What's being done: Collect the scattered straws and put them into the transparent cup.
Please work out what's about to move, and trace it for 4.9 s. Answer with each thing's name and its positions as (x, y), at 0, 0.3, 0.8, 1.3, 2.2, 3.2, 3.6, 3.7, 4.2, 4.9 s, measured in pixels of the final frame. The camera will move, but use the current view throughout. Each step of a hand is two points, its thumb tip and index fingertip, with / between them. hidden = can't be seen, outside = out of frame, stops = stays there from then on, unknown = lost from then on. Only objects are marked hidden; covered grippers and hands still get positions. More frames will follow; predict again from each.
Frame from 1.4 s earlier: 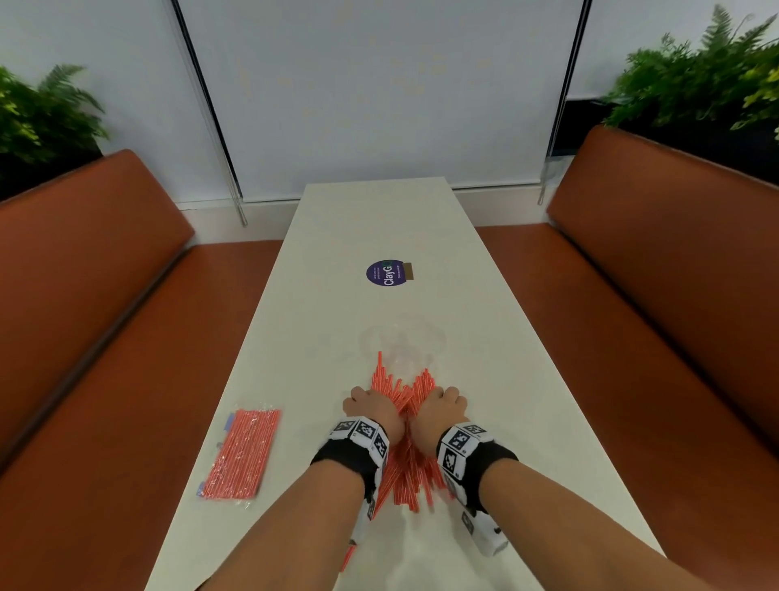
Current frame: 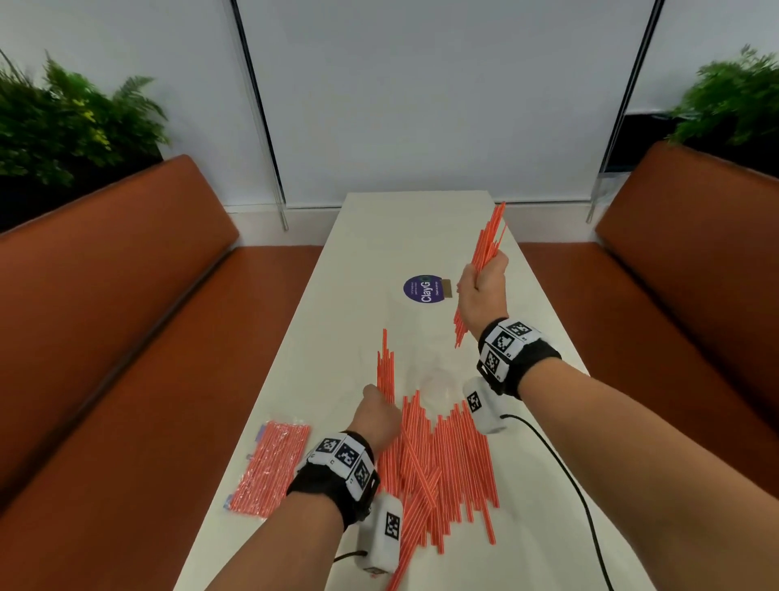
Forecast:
bunch of red straws: (480, 271) (456, 311) (445, 353) (450, 354) hidden hidden hidden hidden hidden hidden
bunch of red straws: (386, 390) (375, 379) (380, 366) (374, 299) (481, 285) (447, 351) hidden hidden hidden hidden
left hand: (393, 408)/(387, 396) (384, 398)/(378, 385) (390, 385)/(389, 377) (383, 318)/(375, 300) (472, 322)/(474, 284) (442, 355)/(430, 318) (459, 400)/(437, 366) (469, 395)/(441, 363) (458, 372)/(422, 343) (415, 389)/(382, 356)
right hand: (471, 266)/(476, 259) (448, 308)/(454, 298) (431, 327)/(454, 311) (421, 387)/(478, 319) (432, 396)/(454, 342) (432, 380)/(453, 308) (423, 337)/(421, 320) (424, 336)/(413, 324) (452, 349)/(478, 324) (462, 343)/(477, 349)

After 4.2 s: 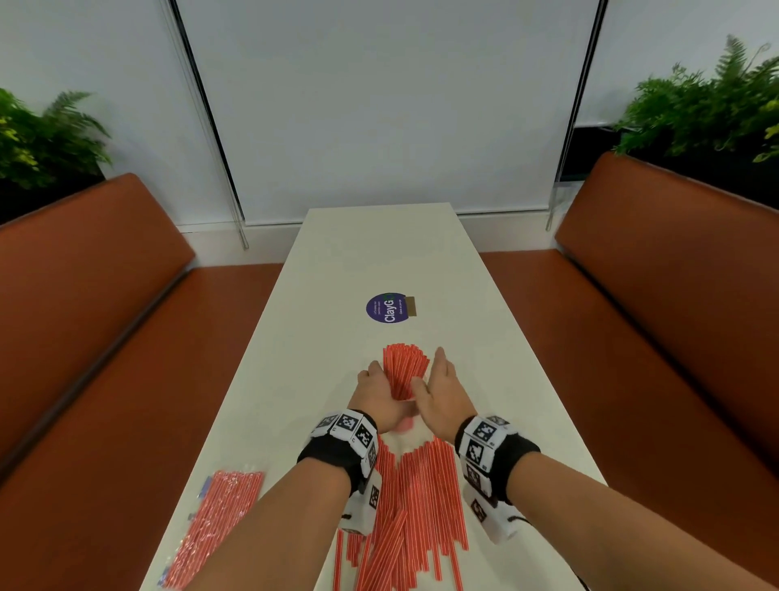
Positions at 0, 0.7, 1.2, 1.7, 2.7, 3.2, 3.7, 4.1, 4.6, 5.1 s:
pile of loose red straws: (411, 509) (411, 509) (398, 506) (395, 507) (399, 511) (408, 497) (413, 511) stops
bunch of red straws: hidden hidden hidden hidden hidden hidden (435, 363) (424, 297) (416, 339) hidden
left hand: (420, 402)/(384, 371) (376, 423)/(341, 388) outside/(351, 471) (360, 511)/(361, 510) (388, 503)/(388, 511) (377, 487)/(377, 488) (393, 438)/(361, 402) (440, 407)/(377, 356) (437, 393)/(400, 359) (437, 391)/(409, 361)
right hand: (413, 377)/(440, 348) (423, 370)/(441, 374) (435, 570)/(434, 467) (424, 533)/(420, 496) (395, 487)/(417, 468) (419, 477)/(427, 460) (423, 352)/(430, 356) (415, 294)/(421, 298) (410, 335)/(422, 308) (380, 345)/(382, 332)

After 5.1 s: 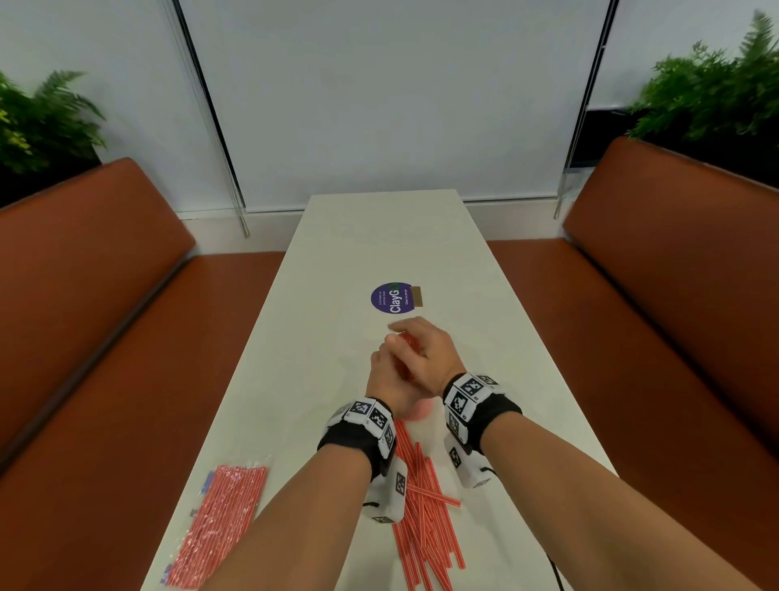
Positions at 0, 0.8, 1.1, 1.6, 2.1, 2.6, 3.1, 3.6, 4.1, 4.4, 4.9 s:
pile of loose red straws: (424, 512) (424, 512) (424, 512) (411, 505) (414, 484) (404, 454) (391, 443) (408, 381) (441, 275) (437, 295) hidden
left hand: (447, 386)/(416, 354) (424, 391)/(405, 353) (422, 397)/(365, 338) (365, 509)/(339, 462) (382, 505)/(381, 506) (366, 469)/(355, 449) (367, 468)/(361, 454) (377, 450)/(357, 422) (449, 393)/(389, 346) (446, 371)/(404, 346) (439, 377)/(400, 349)
right hand: (388, 338)/(389, 324) (392, 339)/(385, 327) (418, 334)/(444, 305) (395, 531)/(424, 452) (414, 470)/(431, 454) (414, 496)/(434, 447) (416, 472)/(419, 454) (411, 410)/(414, 402) (426, 289)/(425, 291) (417, 309)/(422, 306) (422, 303)/(420, 309)

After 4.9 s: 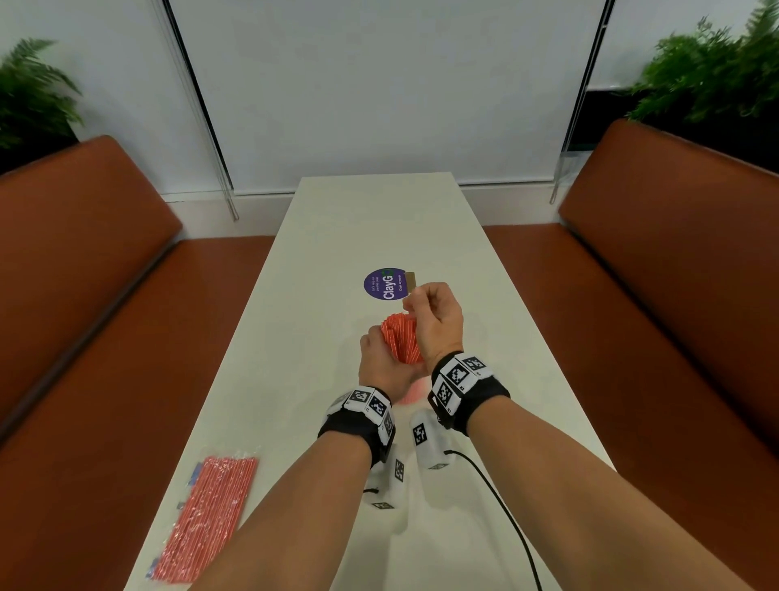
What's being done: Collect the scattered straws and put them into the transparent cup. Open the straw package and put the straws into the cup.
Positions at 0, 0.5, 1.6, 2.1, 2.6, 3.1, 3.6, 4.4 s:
clear plastic straw package: (207, 517) (207, 517) (207, 517) (207, 517) (207, 517) (207, 517) (232, 509) (270, 492)
left hand: (434, 366)/(394, 337) (428, 382)/(402, 346) (435, 399)/(404, 348) (432, 395)/(401, 347) (432, 392)/(411, 354) (382, 403)/(336, 355) (208, 477)/(190, 473) (254, 517)/(267, 516)
right hand: (417, 290)/(414, 296) (389, 328)/(380, 317) (393, 341)/(393, 311) (409, 347)/(416, 309) (398, 358)/(405, 316) (374, 347)/(384, 304) (250, 487)/(264, 466) (252, 531)/(260, 517)

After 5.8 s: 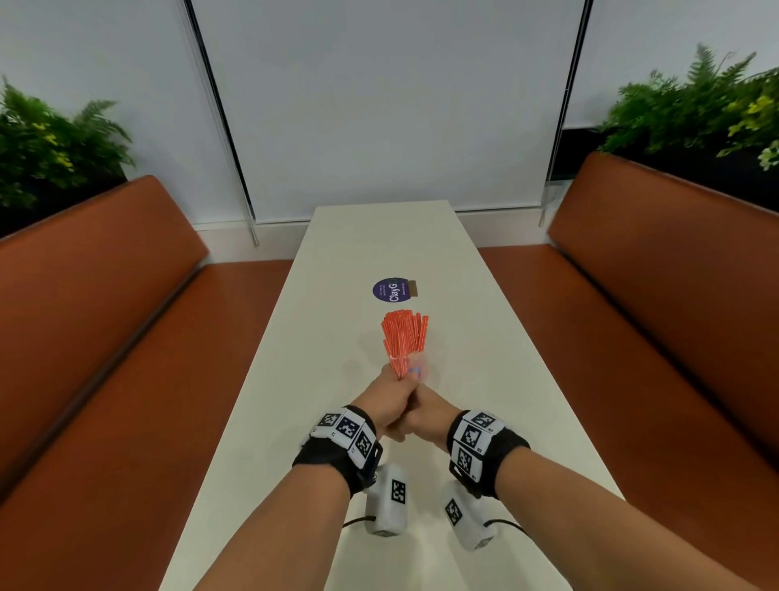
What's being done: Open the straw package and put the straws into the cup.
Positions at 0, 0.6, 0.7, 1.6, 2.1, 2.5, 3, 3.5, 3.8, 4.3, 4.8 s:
clear plastic straw package: (404, 384) (403, 397) (401, 397) (419, 412) (423, 422) stops
bundle of red packet straws: hidden (408, 375) (408, 375) (458, 312) (425, 291) (412, 322) (408, 332) stops
left hand: (418, 366)/(414, 366) (426, 381)/(414, 357) (428, 385)/(414, 360) (400, 447)/(395, 399) (434, 358)/(388, 342) (431, 360)/(397, 338) (436, 364)/(405, 337) (432, 369)/(412, 343) (433, 367)/(403, 343) stops
right hand: (398, 436)/(384, 416) (399, 350)/(400, 356) (404, 353)/(399, 360) (470, 282)/(467, 283) (423, 276)/(430, 260) (411, 311)/(412, 304) (410, 324)/(405, 299) (390, 334)/(390, 307) (404, 321)/(399, 304) (406, 330)/(401, 310) (415, 328)/(415, 300)

